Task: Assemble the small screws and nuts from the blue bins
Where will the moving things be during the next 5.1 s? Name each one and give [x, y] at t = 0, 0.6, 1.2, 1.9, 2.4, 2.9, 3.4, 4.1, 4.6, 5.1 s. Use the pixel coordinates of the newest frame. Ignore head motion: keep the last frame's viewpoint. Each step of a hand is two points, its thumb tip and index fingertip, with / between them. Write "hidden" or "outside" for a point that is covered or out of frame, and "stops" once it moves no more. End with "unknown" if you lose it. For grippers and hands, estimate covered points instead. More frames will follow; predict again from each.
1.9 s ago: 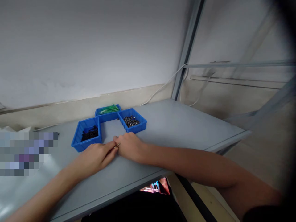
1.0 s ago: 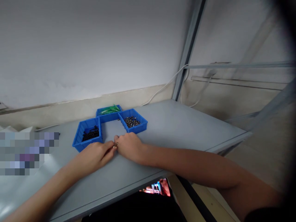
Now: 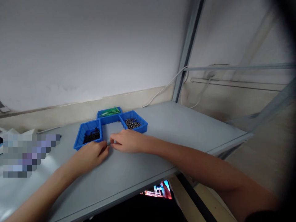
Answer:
left hand: [109, 148]/[106, 154] [109, 147]/[108, 150] [108, 145]/[109, 146] [111, 145]/[110, 145] [111, 149]/[108, 152] [109, 147]/[111, 150] [106, 146]/[110, 147] [110, 144]/[110, 150] [110, 145]/[111, 147] [108, 145]/[109, 146]
right hand: [115, 144]/[115, 143] [113, 144]/[114, 142] [113, 143]/[115, 142] [116, 145]/[117, 151] [114, 148]/[116, 148] [113, 146]/[112, 145] [113, 144]/[114, 143] [112, 142]/[115, 140] [114, 143]/[115, 141] [115, 143]/[117, 142]

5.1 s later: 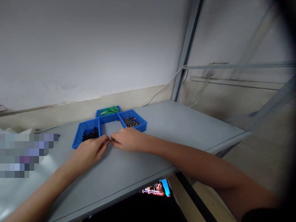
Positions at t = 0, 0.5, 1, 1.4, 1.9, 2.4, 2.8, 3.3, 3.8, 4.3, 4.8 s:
small screw with silver nut: [111, 141] [111, 143] [110, 139] [110, 138] [113, 134] hidden hidden hidden hidden hidden hidden
small screw with silver nut: [118, 120] [118, 120] [118, 120] [118, 120] [118, 120] [118, 120] hidden hidden hidden [110, 142] [111, 142]
left hand: [107, 144]/[108, 145] [108, 144]/[107, 148] [108, 144]/[107, 147] [109, 142]/[109, 147] [112, 143]/[111, 145] [112, 151]/[110, 152] [111, 153]/[110, 152] [111, 153]/[110, 152] [110, 148]/[107, 151] stops
right hand: [114, 142]/[116, 141] [113, 145]/[116, 145] [112, 140]/[115, 140] [111, 141]/[111, 139] [115, 135]/[113, 134] [121, 118]/[121, 119] [112, 122]/[112, 125] [111, 122]/[111, 125] [112, 142]/[113, 144] stops

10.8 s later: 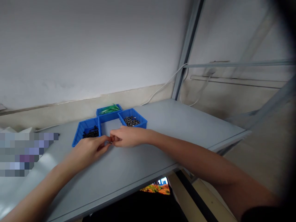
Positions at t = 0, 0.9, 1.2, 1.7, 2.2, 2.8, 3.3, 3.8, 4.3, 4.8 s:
small screw with silver nut: [111, 142] [111, 139] [111, 138] [109, 140] [112, 137] stops
left hand: [109, 145]/[110, 143] [112, 142]/[113, 147] [111, 140]/[115, 144] [110, 140]/[110, 150] [109, 142]/[112, 145] stops
right hand: [114, 144]/[115, 144] [115, 138]/[116, 139] [118, 131]/[114, 129] [112, 140]/[110, 141] [114, 137]/[115, 138] [113, 136]/[112, 138] [111, 138]/[113, 138] [111, 138]/[113, 137] [112, 138]/[115, 138] [112, 138]/[116, 137]

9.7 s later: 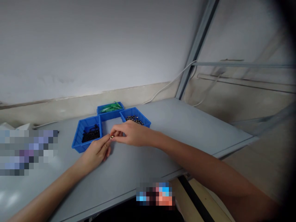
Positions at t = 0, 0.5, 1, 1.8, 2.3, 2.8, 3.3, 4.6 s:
blue bin of silver nuts: [136, 118] [136, 118] [136, 118] [136, 122] [134, 122] [135, 121] [134, 121] [122, 126]
small screw with silver nut: [112, 137] [127, 117] hidden hidden hidden hidden hidden hidden
left hand: [113, 140]/[111, 150] [113, 145]/[112, 150] [83, 124]/[83, 124] [76, 126]/[74, 127] [81, 128]/[78, 127] [83, 128]/[82, 126] [83, 128]/[83, 125] [126, 165]/[132, 153]
right hand: [114, 139]/[112, 139] [129, 117]/[129, 117] [140, 110]/[141, 108] [140, 115]/[143, 118] [138, 112]/[137, 109] [136, 110]/[134, 107] [133, 110]/[131, 108] [116, 128]/[115, 118]

